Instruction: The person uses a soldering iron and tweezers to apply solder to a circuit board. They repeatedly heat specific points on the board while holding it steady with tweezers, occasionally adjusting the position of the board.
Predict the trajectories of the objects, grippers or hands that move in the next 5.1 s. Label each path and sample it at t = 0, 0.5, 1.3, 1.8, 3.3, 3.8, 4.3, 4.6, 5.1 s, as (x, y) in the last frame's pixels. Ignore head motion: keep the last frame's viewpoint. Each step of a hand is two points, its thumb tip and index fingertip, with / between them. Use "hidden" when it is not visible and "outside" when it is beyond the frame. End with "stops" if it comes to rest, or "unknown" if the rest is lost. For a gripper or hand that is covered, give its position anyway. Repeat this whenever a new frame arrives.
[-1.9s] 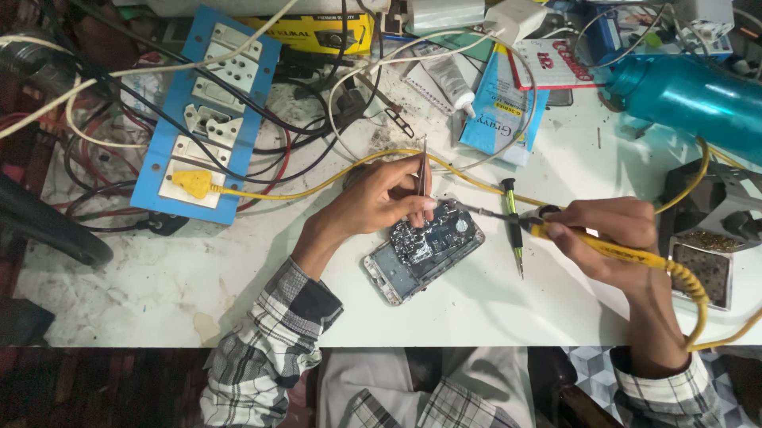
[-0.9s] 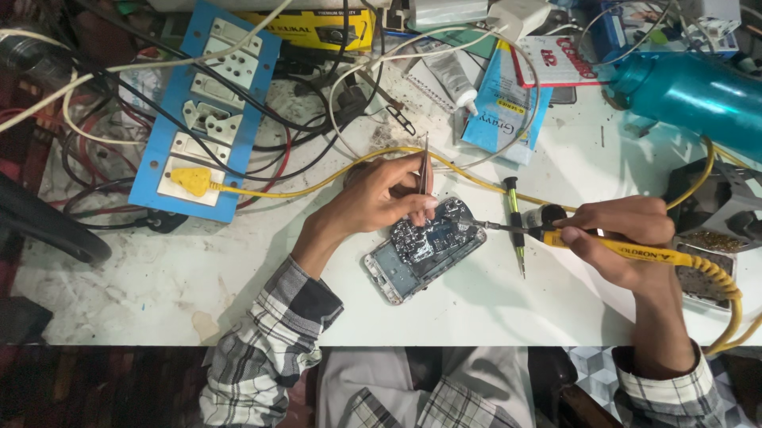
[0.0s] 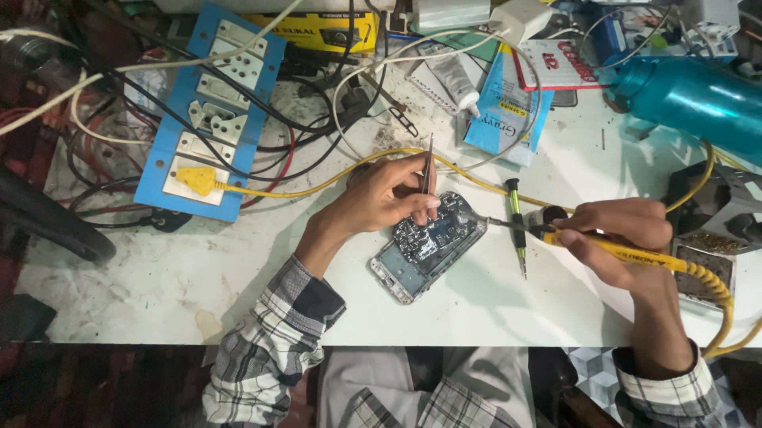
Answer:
right hand: (564, 232)/(563, 226) (560, 228)/(561, 229) (558, 230)/(559, 231) (557, 220)/(559, 220) (561, 231)/(559, 227) (545, 243)/(548, 231) (548, 233)/(550, 229) (554, 231)/(553, 230) (550, 235)/(548, 231)

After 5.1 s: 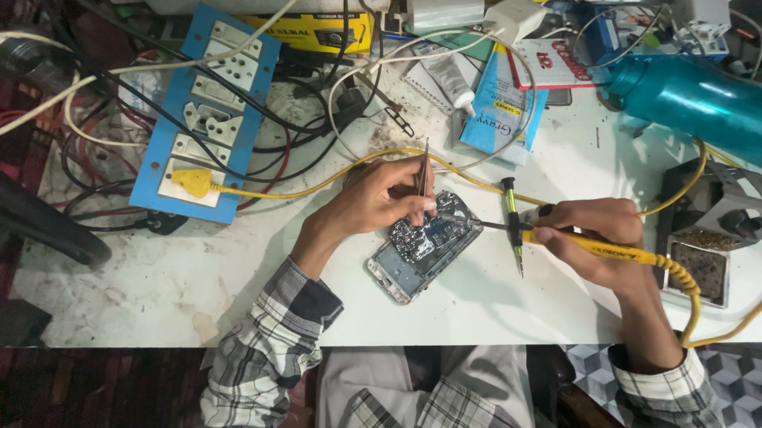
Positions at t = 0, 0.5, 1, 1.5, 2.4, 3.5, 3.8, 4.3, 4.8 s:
yellow soldering iron: (567, 241) (577, 239) (572, 243) (566, 240) (578, 229) (572, 227) stops
right hand: (542, 234)/(541, 230) (563, 226)/(561, 224) (560, 234)/(556, 230) (552, 234)/(549, 229) (569, 224)/(565, 219) (565, 223)/(563, 216) (564, 223)/(558, 220) (569, 212)/(567, 211) (570, 217)/(565, 216)

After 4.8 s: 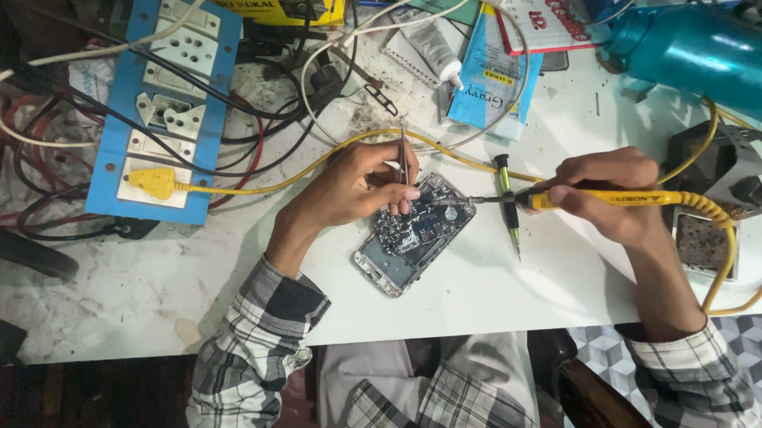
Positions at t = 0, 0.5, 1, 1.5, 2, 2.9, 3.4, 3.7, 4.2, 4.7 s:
yellow soldering iron: (567, 200) (583, 196) (581, 199) (554, 196) (569, 203) (577, 201) (579, 205) stops
right hand: (563, 192)/(558, 191) (584, 186)/(583, 190) (584, 188)/(575, 186) (544, 184)/(544, 189) (567, 195)/(563, 194) (580, 192)/(572, 194) (579, 196)/(578, 195) (580, 195)/(577, 196) (577, 199)/(572, 198) (580, 194)/(582, 196)

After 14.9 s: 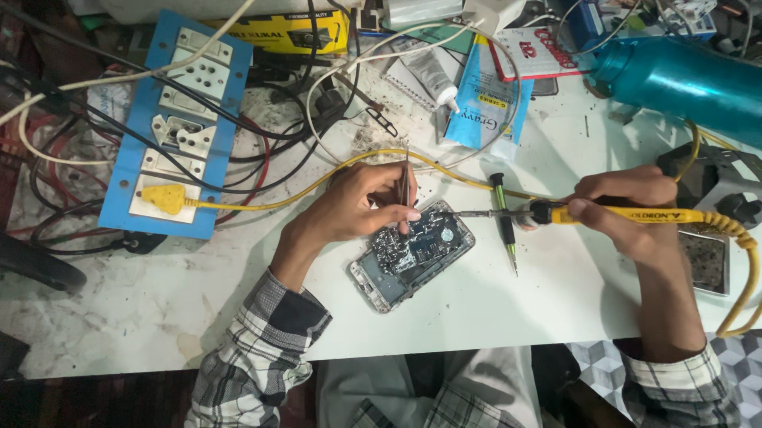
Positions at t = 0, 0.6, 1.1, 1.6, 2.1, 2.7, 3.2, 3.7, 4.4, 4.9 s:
yellow soldering iron: (581, 214) (578, 218) (579, 218) (576, 219) (574, 220) (579, 217) (578, 215) (576, 215) (568, 226) (575, 223)
right hand: (578, 206)/(574, 207) (575, 210)/(571, 210) (576, 208)/(570, 207) (570, 211)/(569, 211) (570, 213)/(566, 216) (580, 210)/(572, 206) (578, 207)/(569, 206) (573, 208)/(565, 206) (563, 216)/(561, 216) (568, 212)/(566, 213)

